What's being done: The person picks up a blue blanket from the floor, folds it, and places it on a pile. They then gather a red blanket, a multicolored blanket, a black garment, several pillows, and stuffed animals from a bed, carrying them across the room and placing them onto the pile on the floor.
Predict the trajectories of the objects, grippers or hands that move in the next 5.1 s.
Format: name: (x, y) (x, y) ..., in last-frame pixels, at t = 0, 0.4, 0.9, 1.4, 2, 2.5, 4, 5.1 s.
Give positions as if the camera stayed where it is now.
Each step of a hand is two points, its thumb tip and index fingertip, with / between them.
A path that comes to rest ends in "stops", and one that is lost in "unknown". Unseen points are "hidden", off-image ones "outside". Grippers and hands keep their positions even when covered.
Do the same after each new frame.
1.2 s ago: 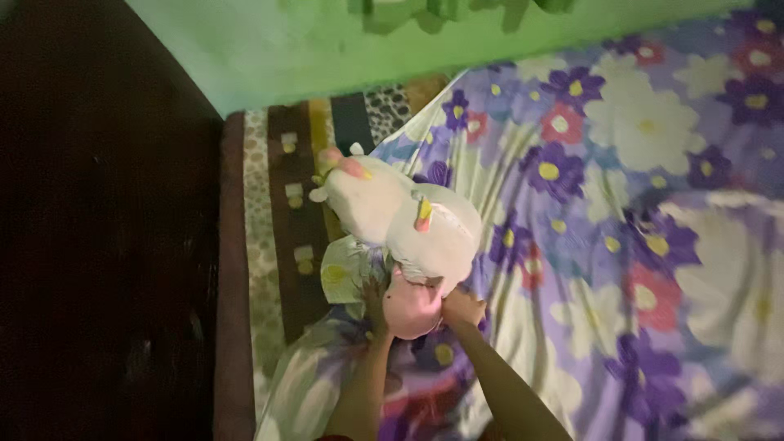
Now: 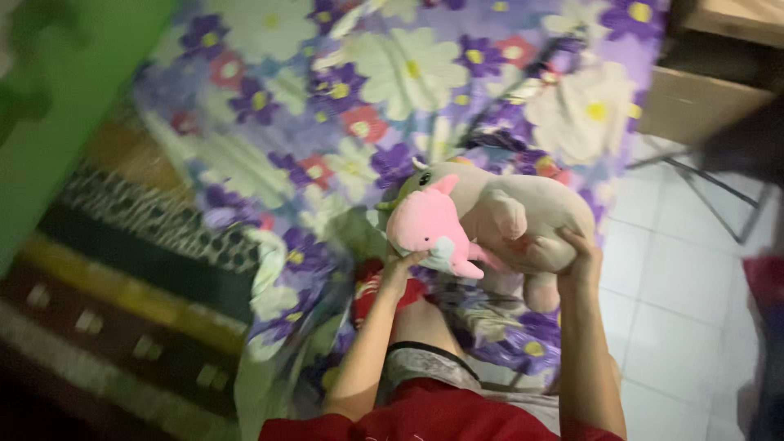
pink dolphin plush: (429, 228) (540, 242) (752, 324) outside outside outside outside outside
cream unicorn plush: (514, 220) (723, 286) outside outside outside outside outside outside
left hand: (426, 255)/(412, 229) (525, 267)/(513, 239) (743, 348)/(728, 303) outside outside outside outside outside
right hand: (565, 231)/(563, 218) (749, 326)/(741, 300) outside outside outside outside outside outside

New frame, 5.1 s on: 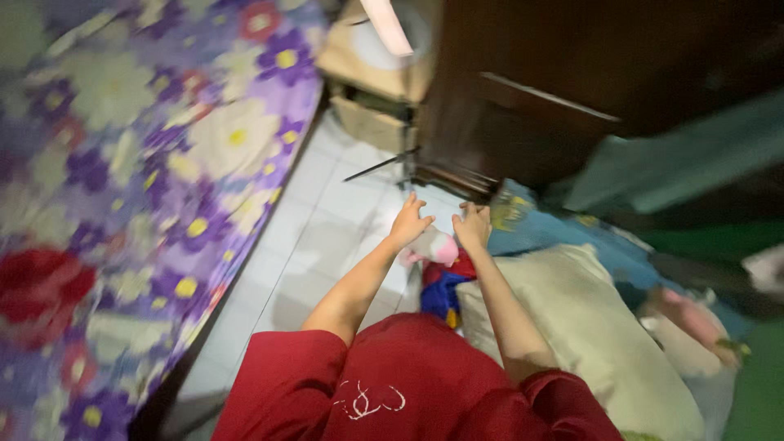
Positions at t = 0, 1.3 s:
left hand: (433, 219)/(424, 202) (153, 243)/(142, 243)
right hand: (454, 217)/(462, 205) (176, 226)/(169, 213)

